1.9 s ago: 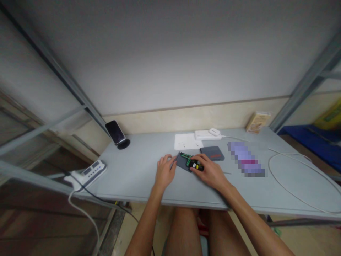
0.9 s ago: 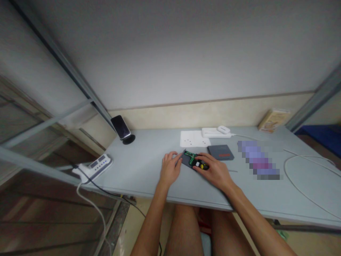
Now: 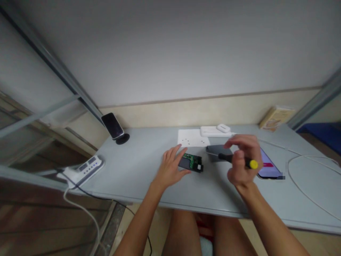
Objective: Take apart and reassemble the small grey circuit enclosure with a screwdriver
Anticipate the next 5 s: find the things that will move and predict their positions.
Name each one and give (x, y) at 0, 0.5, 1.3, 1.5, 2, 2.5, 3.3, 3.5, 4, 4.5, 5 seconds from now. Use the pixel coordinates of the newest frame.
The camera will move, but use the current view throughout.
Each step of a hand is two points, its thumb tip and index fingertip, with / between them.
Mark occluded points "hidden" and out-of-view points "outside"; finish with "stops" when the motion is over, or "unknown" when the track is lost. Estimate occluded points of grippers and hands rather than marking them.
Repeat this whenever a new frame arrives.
black and yellow screwdriver: (233, 159) (220, 135) (219, 135) (219, 135) (218, 136) (217, 136) (216, 137) (216, 137) (217, 136) (217, 137) (214, 140)
green circuit board: (194, 162) (201, 154) stops
grey enclosure base: (190, 163) (198, 155) stops
left hand: (190, 171)/(187, 148) (204, 162)/(205, 144) (203, 161)/(204, 145) (204, 158)/(203, 143) (194, 147)/(196, 142) (195, 146)/(195, 147) (197, 147)/(195, 148) (198, 148)/(195, 148) (198, 147)/(194, 148) (198, 149)/(197, 147) (203, 162)/(204, 147)
right hand: (238, 149)/(229, 144) (222, 124)/(223, 132) (221, 126)/(222, 132) (222, 125)/(222, 132) (222, 124)/(220, 132) (219, 124)/(217, 133) (218, 124)/(218, 134) (218, 124)/(217, 134) (220, 124)/(218, 133) (219, 125)/(218, 133) (213, 129)/(215, 138)

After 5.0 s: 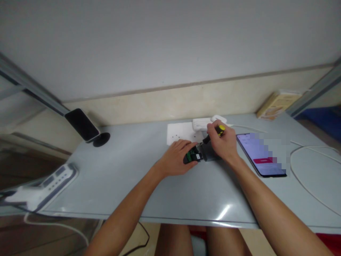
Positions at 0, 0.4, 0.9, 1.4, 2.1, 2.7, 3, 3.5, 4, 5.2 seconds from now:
black and yellow screwdriver: (209, 137) (207, 140) (207, 141) (205, 137) (202, 133) (198, 135) (201, 129) (205, 132) (206, 134) (202, 130)
left hand: (197, 162)/(198, 145) (196, 161)/(198, 145) (196, 162)/(198, 146) (196, 161)/(198, 146) (197, 161)/(196, 148) (197, 161)/(196, 146) (197, 161)/(197, 147) (197, 161)/(197, 147) (198, 161)/(197, 146) (197, 161)/(192, 154)
right hand: (208, 124)/(211, 135) (206, 127)/(209, 137) (199, 134)/(204, 141) (198, 128)/(204, 135) (193, 124)/(199, 129) (201, 127)/(198, 133) (205, 118)/(199, 126) (205, 118)/(205, 125) (207, 121)/(210, 127) (206, 114)/(204, 120)

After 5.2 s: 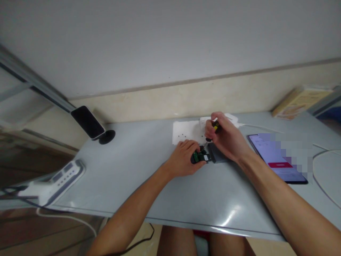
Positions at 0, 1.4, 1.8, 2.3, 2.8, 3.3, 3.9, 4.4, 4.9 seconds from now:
black and yellow screwdriver: (213, 131) (218, 137) (210, 137) (214, 138) (222, 137) (218, 137) (218, 135) (218, 135) (220, 132)
left hand: (205, 162)/(199, 154) (206, 163)/(200, 154) (207, 165)/(200, 154) (207, 165)/(200, 155) (205, 164)/(199, 155) (206, 164)/(201, 151) (204, 159)/(201, 149) (200, 151)/(200, 151) (199, 146)/(199, 149)
right hand: (219, 113)/(215, 119) (218, 115)/(223, 129) (206, 120)/(207, 128) (221, 110)/(220, 119) (226, 107)/(226, 117) (226, 107)/(226, 117) (232, 104)/(229, 115) (234, 102)/(230, 114) (241, 98)/(233, 113)

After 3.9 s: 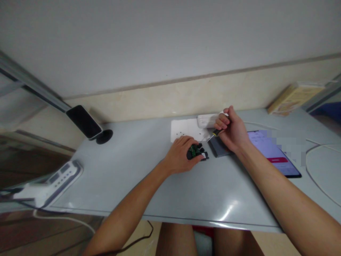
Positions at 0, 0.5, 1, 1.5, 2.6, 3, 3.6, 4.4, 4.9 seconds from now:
black and yellow screwdriver: (216, 132) (215, 132) (218, 130) (217, 130) (214, 133) (213, 135) (208, 137) (207, 131) (209, 132)
left hand: (202, 156)/(199, 147) (198, 148)/(198, 149) (197, 144)/(197, 147) (198, 145)/(198, 147) (201, 161)/(204, 145) stops
right hand: (229, 101)/(226, 112) (230, 100)/(226, 112) (237, 96)/(230, 110) (238, 97)/(230, 111) (221, 108)/(219, 119) (218, 113)/(215, 121) (208, 123)/(205, 132) (214, 117)/(201, 124) (211, 121)/(212, 123)

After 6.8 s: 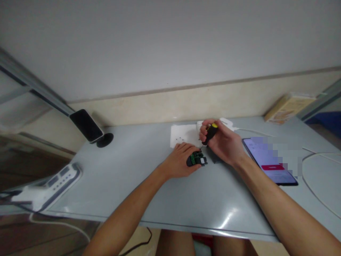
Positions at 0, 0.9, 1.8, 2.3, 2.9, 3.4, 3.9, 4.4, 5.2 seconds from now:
black and yellow screwdriver: (209, 135) (208, 138) (208, 138) (209, 135) (213, 136) (222, 132) (218, 130) stops
left hand: (201, 166)/(200, 153) (201, 166)/(198, 155) (200, 165)/(197, 156) (201, 165)/(197, 156) (201, 165)/(197, 157) (200, 165)/(199, 158) (197, 155)/(197, 152) (189, 144)/(191, 148) (192, 147)/(191, 143)
right hand: (217, 119)/(206, 128) (211, 128)/(211, 130) (208, 131)/(210, 128) (216, 120)/(210, 126) (214, 119)/(215, 131) (235, 110)/(228, 124) (224, 115)/(224, 124) (223, 116)/(221, 124) (227, 112)/(220, 124)

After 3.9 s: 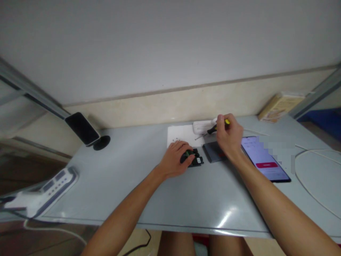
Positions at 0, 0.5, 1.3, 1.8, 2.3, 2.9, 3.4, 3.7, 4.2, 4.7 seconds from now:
left hand: (193, 155)/(194, 152) (185, 144)/(187, 148) (188, 147)/(187, 143) (186, 146)/(189, 146) (187, 147)/(188, 147) (186, 145)/(187, 146) (186, 145)/(187, 145) stops

